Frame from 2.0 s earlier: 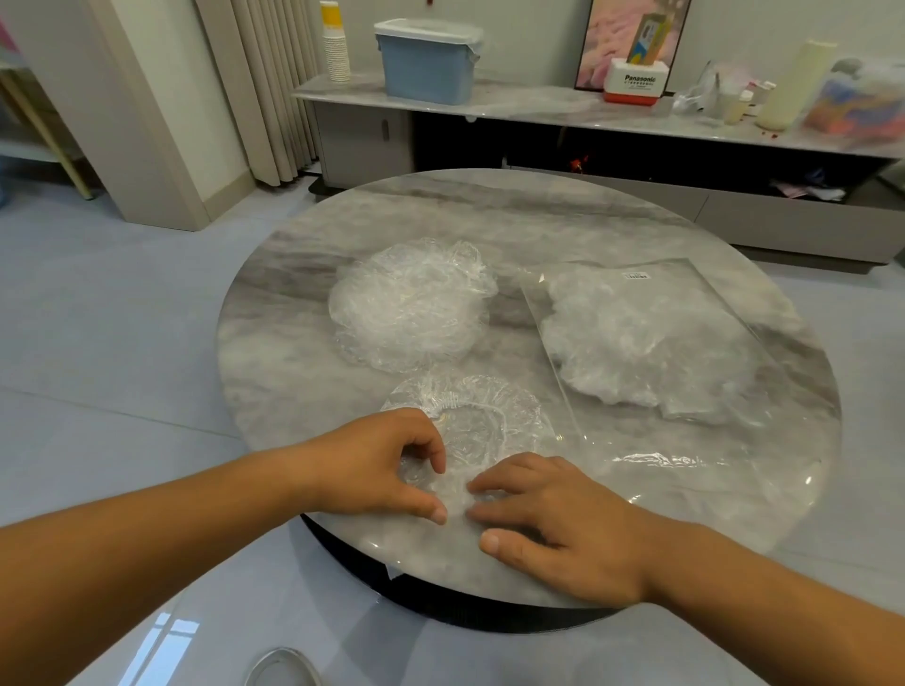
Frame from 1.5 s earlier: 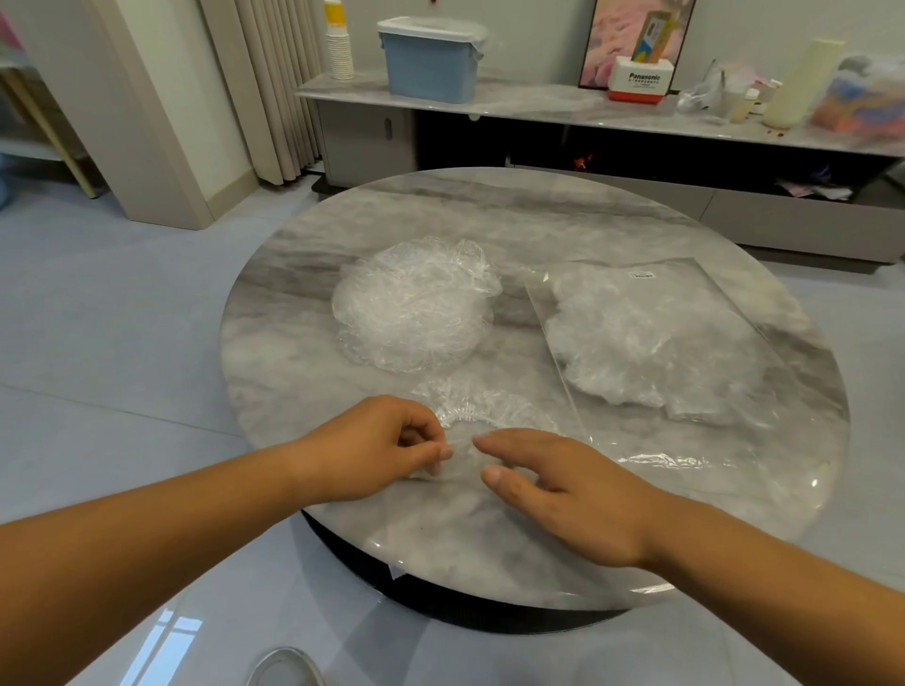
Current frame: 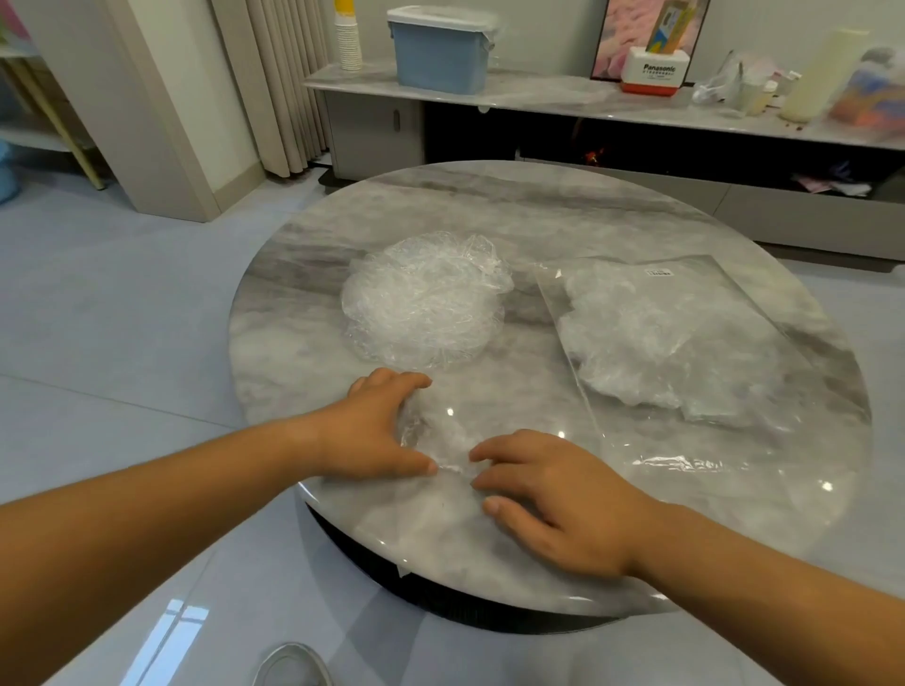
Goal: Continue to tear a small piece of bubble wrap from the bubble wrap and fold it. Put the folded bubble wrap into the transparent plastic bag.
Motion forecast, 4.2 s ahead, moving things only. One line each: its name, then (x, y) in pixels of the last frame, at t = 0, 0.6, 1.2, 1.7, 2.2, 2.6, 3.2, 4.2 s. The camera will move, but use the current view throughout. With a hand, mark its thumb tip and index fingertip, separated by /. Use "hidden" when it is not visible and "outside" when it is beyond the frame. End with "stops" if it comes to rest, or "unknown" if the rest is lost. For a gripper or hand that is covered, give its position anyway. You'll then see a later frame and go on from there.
small clear bubble wrap piece: (450, 441) (452, 443) (473, 441) (512, 442) (504, 442) (501, 397) (542, 425) (604, 392)
left hand: (443, 469)/(432, 376) (449, 439)/(411, 430) (480, 433)/(471, 420) (460, 448)/(488, 426) (507, 426)/(478, 409) (509, 404)/(507, 397) (542, 437)/(566, 410) (587, 394)/(614, 352)
right hand: (487, 498)/(473, 495) (484, 505)/(469, 457) (472, 507)/(465, 486) (498, 518)/(478, 489) (497, 527)/(488, 493) (524, 474)/(506, 434) (620, 340)/(564, 368) (681, 369)/(618, 403)

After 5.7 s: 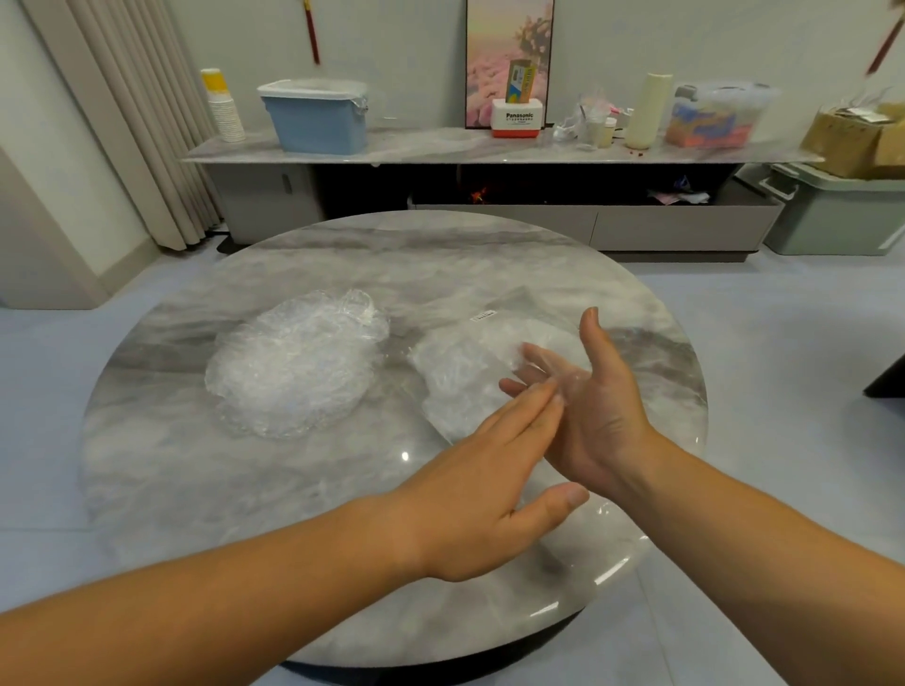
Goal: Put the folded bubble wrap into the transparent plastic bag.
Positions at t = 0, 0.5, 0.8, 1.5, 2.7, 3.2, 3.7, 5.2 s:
transparent plastic bag: (509, 382) (505, 382) (499, 385) (492, 383) (555, 379) stops
round clear bubble wrap sheet: hidden hidden hidden hidden (298, 368) (339, 463) (352, 480) (353, 506)
left hand: (585, 487)/(566, 384) (549, 496)/(545, 398) (526, 494)/(528, 399) (433, 396)/(430, 396) (352, 434)/(342, 424) (369, 616)/(387, 583) (342, 566)/(368, 548) (348, 538)/(351, 466)
right hand: (584, 310)/(512, 347) (600, 315)/(521, 352) (604, 324)/(539, 350) (534, 375)/(524, 399) (456, 508)/(468, 464) (391, 592)/(384, 569) (392, 572)/(392, 532) (393, 495)/(378, 505)

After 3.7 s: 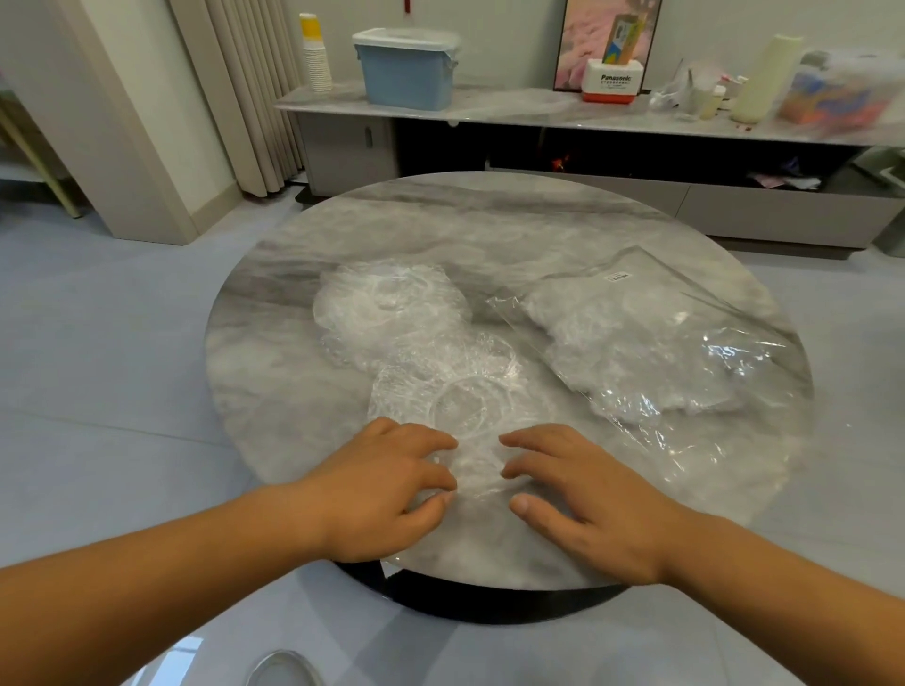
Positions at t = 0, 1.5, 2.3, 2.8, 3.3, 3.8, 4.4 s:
round clear bubble wrap sheet: (460, 417) (461, 440) (471, 462) stops
small clear bubble wrap piece: hidden (465, 409) (466, 404) (456, 418) (453, 436) (452, 446) (471, 456)
left hand: (453, 491)/(466, 482) (458, 468)/(461, 404) (452, 415)/(424, 381) (444, 410)/(431, 389) (440, 405)/(446, 421) (453, 432)/(420, 434) (474, 399)/(478, 423)
right hand: (512, 501)/(495, 470) (513, 432)/(483, 443) (491, 372)/(500, 347) (479, 455)/(476, 452) (473, 499)/(460, 481) (469, 489)/(479, 471) (475, 510)/(466, 488)

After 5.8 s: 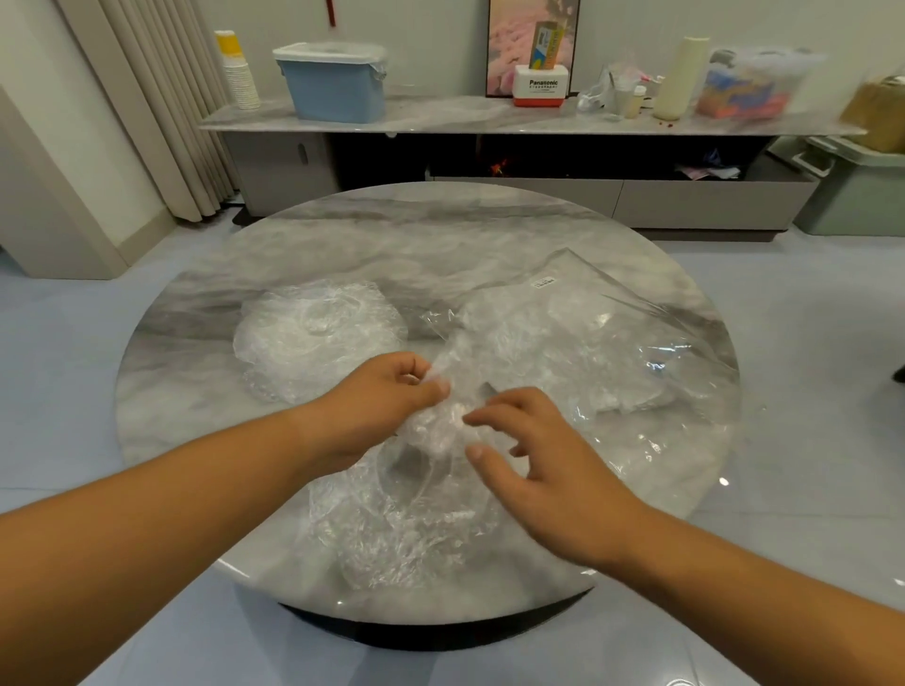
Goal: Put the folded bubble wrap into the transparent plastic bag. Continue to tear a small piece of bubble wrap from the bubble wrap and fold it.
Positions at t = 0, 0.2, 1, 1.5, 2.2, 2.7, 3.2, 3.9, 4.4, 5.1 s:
transparent plastic bag: (583, 356) (583, 356) (583, 356) (583, 356) (582, 360) (569, 357) (551, 361) stops
small clear bubble wrap piece: (450, 396) (442, 407) (433, 435) (512, 404) (664, 396) (623, 370) (554, 360) hidden hidden hidden
left hand: (452, 384)/(442, 396) (449, 393)/(458, 390) (435, 405)/(462, 430) (508, 406)/(516, 357) (679, 480)/(640, 404) (649, 499)/(604, 414) (621, 519)/(581, 396) (554, 529)/(544, 410) (564, 526)/(547, 410) (388, 563)/(382, 507)
right hand: (468, 443)/(455, 420) (506, 353)/(468, 376) (453, 455)/(442, 443) (580, 372)/(525, 415) (762, 362)/(673, 400) (713, 342)/(617, 361) (598, 355)/(552, 330) (523, 332)/(549, 286) (561, 368)/(576, 306) (395, 543)/(398, 487)

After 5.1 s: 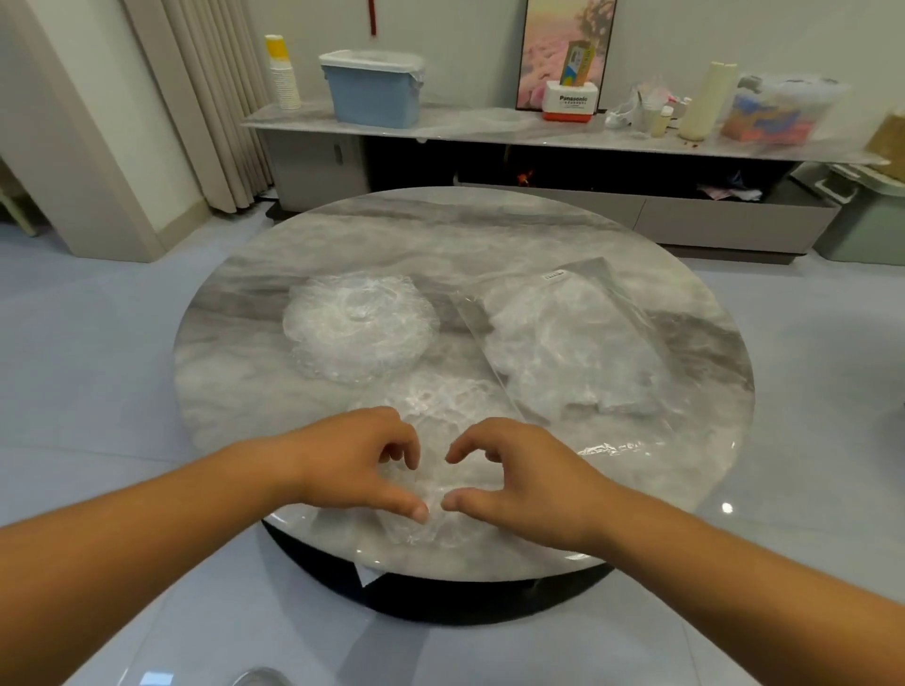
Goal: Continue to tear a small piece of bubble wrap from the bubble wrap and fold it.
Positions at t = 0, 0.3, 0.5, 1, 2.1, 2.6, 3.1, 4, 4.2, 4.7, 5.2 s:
round clear bubble wrap sheet: (445, 455) (425, 455) (424, 455) (423, 452) (444, 467) stops
small clear bubble wrap piece: hidden hidden hidden hidden (416, 434) (410, 439) (386, 456) (387, 467) (389, 468) (427, 478) (442, 480)
left hand: (429, 519)/(421, 474) (407, 542)/(417, 487) (404, 546)/(409, 495) (409, 515)/(406, 503) (418, 446)/(386, 411) (416, 444)/(384, 392) (399, 486)/(391, 403) (386, 472)/(362, 464) (390, 454)/(370, 454) (418, 473)/(429, 458) (439, 458)/(440, 443)
right hand: (439, 499)/(440, 453) (455, 526)/(451, 487) (461, 517)/(460, 502) (443, 535)/(435, 502) (428, 445)/(430, 402) (418, 407)/(419, 396) (414, 495)/(402, 468) (415, 521)/(404, 488) (406, 524)/(417, 509) (444, 534)/(438, 512) (440, 572)/(436, 526)

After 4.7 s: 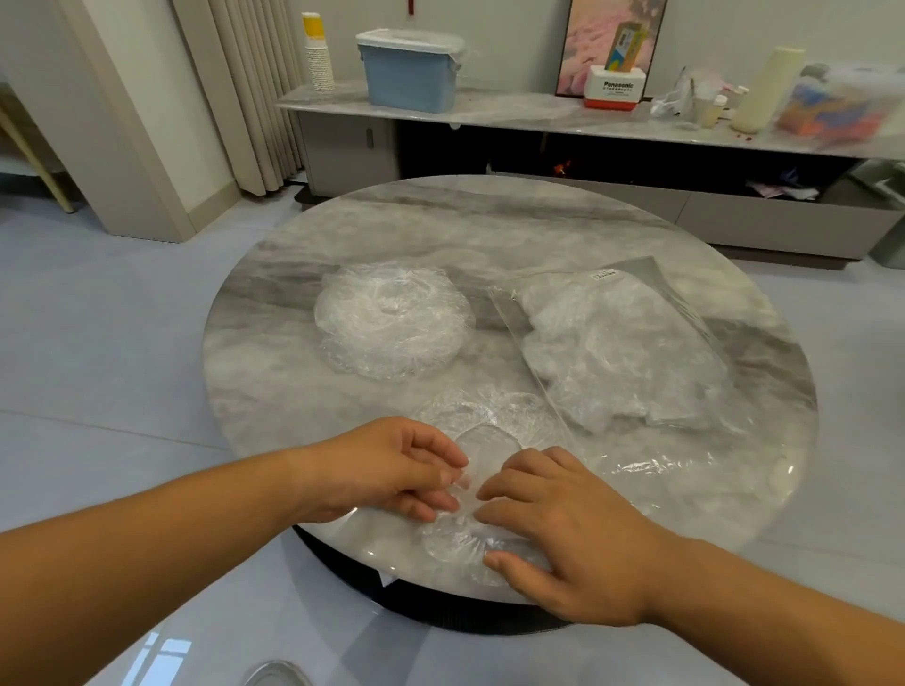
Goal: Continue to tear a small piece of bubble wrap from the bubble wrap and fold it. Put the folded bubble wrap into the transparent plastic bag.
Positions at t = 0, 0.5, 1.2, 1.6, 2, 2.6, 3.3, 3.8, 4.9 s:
transparent plastic bag: (628, 365) (628, 365) (628, 365) (628, 365) (628, 365) (628, 365) (629, 364) (625, 359) (589, 364)
small clear bubble wrap piece: (464, 489) (479, 492) (496, 421) (520, 431) (509, 440) (523, 395) (739, 444) (651, 386) hidden
left hand: (454, 483)/(464, 467) (475, 467)/(477, 451) (503, 407)/(492, 405) (525, 419)/(525, 407) (505, 434)/(534, 436) (517, 408)/(534, 370) (690, 462)/(673, 412) (662, 488)/(626, 380) (563, 442)/(543, 432)
right hand: (483, 555)/(474, 527) (479, 596)/(472, 541) (527, 468)/(512, 453) (566, 382)/(533, 382) (546, 442)/(506, 425) (601, 384)/(555, 402) (845, 413)/(740, 447) (721, 354)/(624, 358) (646, 349)/(622, 350)

